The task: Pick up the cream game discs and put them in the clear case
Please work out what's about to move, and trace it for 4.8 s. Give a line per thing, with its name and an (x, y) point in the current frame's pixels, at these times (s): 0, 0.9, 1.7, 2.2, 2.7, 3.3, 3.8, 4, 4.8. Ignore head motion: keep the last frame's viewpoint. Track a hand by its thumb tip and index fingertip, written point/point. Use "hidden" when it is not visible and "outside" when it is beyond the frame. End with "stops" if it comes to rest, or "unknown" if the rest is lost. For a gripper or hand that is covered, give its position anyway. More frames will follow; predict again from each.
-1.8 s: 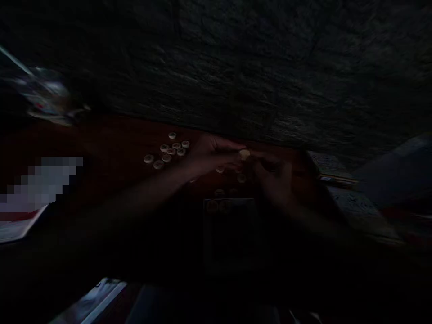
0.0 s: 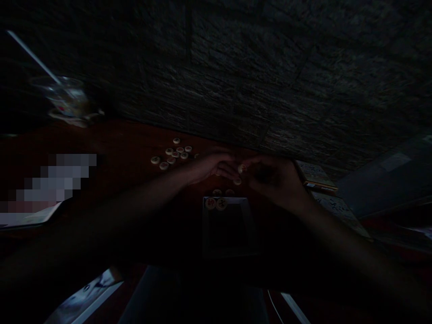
cream game disc with red character: (240, 168) (230, 202) stops
cream game disc with red character: hidden hidden hidden hidden hidden (214, 147) (229, 156) (231, 159) (235, 162)
left hand: (237, 159)/(241, 162) (239, 174)/(245, 175) (234, 158)/(239, 160) (212, 131)/(216, 137) (207, 155)/(207, 156) (217, 153)/(216, 149) (234, 161)/(234, 149) (233, 164)/(234, 157) (236, 163)/(235, 160)
right hand: (245, 179)/(241, 170) (236, 210)/(228, 210) (240, 205)/(233, 204) (254, 185)/(248, 183) (255, 182)/(248, 183) (253, 182)/(245, 181) (238, 158)/(235, 154) (238, 163)/(236, 156) (236, 162)/(233, 165)

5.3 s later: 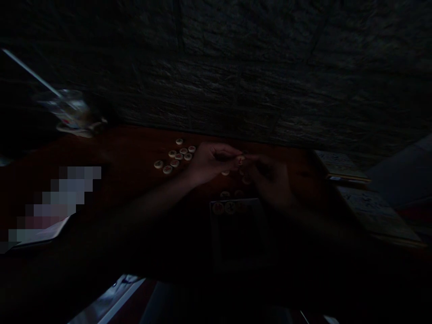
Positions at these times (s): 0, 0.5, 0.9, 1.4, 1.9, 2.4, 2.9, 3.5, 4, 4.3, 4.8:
left hand: (246, 162)/(243, 156) (246, 168)/(246, 158) (246, 164)/(247, 158) (248, 171)/(249, 157) (245, 164)/(245, 153) (248, 171)/(248, 161) (249, 168)/(249, 157) (249, 173)/(250, 158) (247, 165)/(246, 152) (246, 160)/(247, 153) (245, 157)/(246, 152)
right hand: (243, 161)/(239, 160) (242, 162)/(240, 164) (244, 160)/(241, 166) (241, 162)/(243, 163) (243, 163)/(243, 159) (241, 163)/(245, 167) (241, 162)/(245, 164) (241, 163)/(244, 164) (243, 161)/(244, 158) stops

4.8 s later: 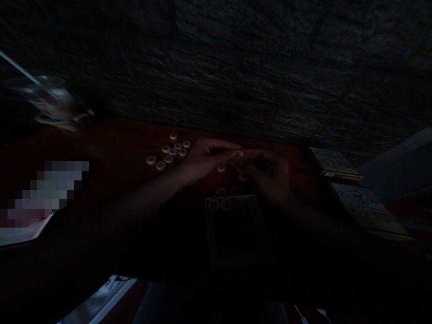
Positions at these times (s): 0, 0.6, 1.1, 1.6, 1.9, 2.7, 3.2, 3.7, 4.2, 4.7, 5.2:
left hand: (242, 153)/(243, 148) (244, 155)/(242, 148) (245, 155)/(243, 146) (244, 154)/(243, 148) (245, 160)/(244, 153) (248, 169)/(249, 156) (244, 160)/(248, 151) (245, 161)/(245, 153) (245, 166)/(246, 157) (246, 165)/(245, 156) (247, 167)/(247, 153)
right hand: (240, 160)/(240, 155) (239, 160)/(240, 156) (243, 154)/(243, 151) (241, 155)/(237, 156) (244, 154)/(243, 154) (238, 156)/(242, 167) (243, 154)/(241, 162) (239, 159)/(240, 161) (241, 156)/(243, 165) (240, 159)/(242, 162) (240, 156)/(241, 158)

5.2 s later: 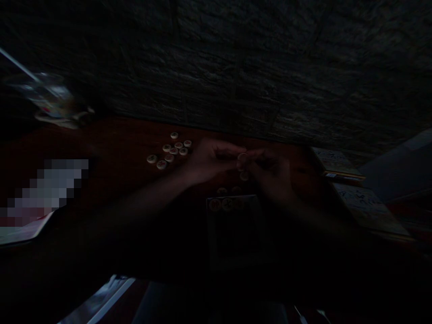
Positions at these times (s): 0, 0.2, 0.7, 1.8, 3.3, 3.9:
left hand: (248, 166)/(249, 153) (247, 164)/(248, 149) (248, 166)/(248, 153) (249, 165)/(248, 152) (248, 152)/(246, 148) (247, 154)/(249, 147)
right hand: (242, 155)/(242, 157) (242, 154)/(243, 154) (242, 156)/(244, 157) (244, 154)/(243, 162) (241, 163)/(242, 152) (243, 168)/(242, 152)

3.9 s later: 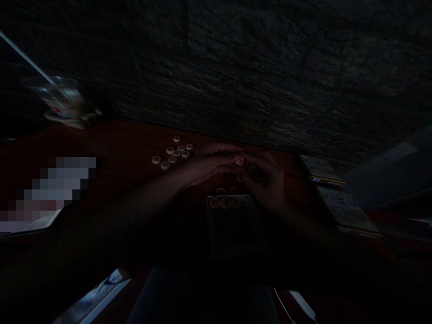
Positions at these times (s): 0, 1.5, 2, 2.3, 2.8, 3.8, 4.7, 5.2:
cream game disc with red character: (240, 161) (235, 199) stops
left hand: (243, 158)/(246, 152) (241, 151)/(242, 160) (241, 153)/(242, 160) (240, 151)/(242, 160) (224, 135)/(227, 146) (244, 97)/(248, 105) (193, 140)/(199, 142) (192, 143)/(199, 146)
right hand: (239, 170)/(239, 156) (242, 203)/(235, 205) (242, 205)/(232, 205) (243, 203)/(233, 195) (249, 175)/(245, 178) (254, 168)/(247, 174) (257, 169)/(250, 174) (257, 169)/(251, 176)

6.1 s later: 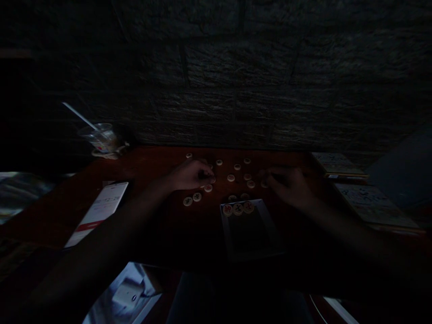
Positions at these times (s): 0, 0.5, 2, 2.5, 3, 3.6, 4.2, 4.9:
cream game disc with dark character: (237, 167) (237, 167) (238, 168) (247, 169) (252, 176) stops
left hand: (214, 181)/(214, 181) (213, 181)/(214, 182) (241, 169)/(236, 170) (251, 172)/(252, 166) (255, 181)/(253, 173) (257, 185)/(259, 177) (254, 178)/(255, 177) (258, 182)/(256, 172)
right hand: (263, 175)/(261, 183) (262, 175)/(260, 183) (270, 169)/(262, 168) (267, 166)/(259, 167) (252, 179)/(250, 179) (251, 179)/(254, 184) (249, 186)/(250, 183) (254, 178)/(249, 179)

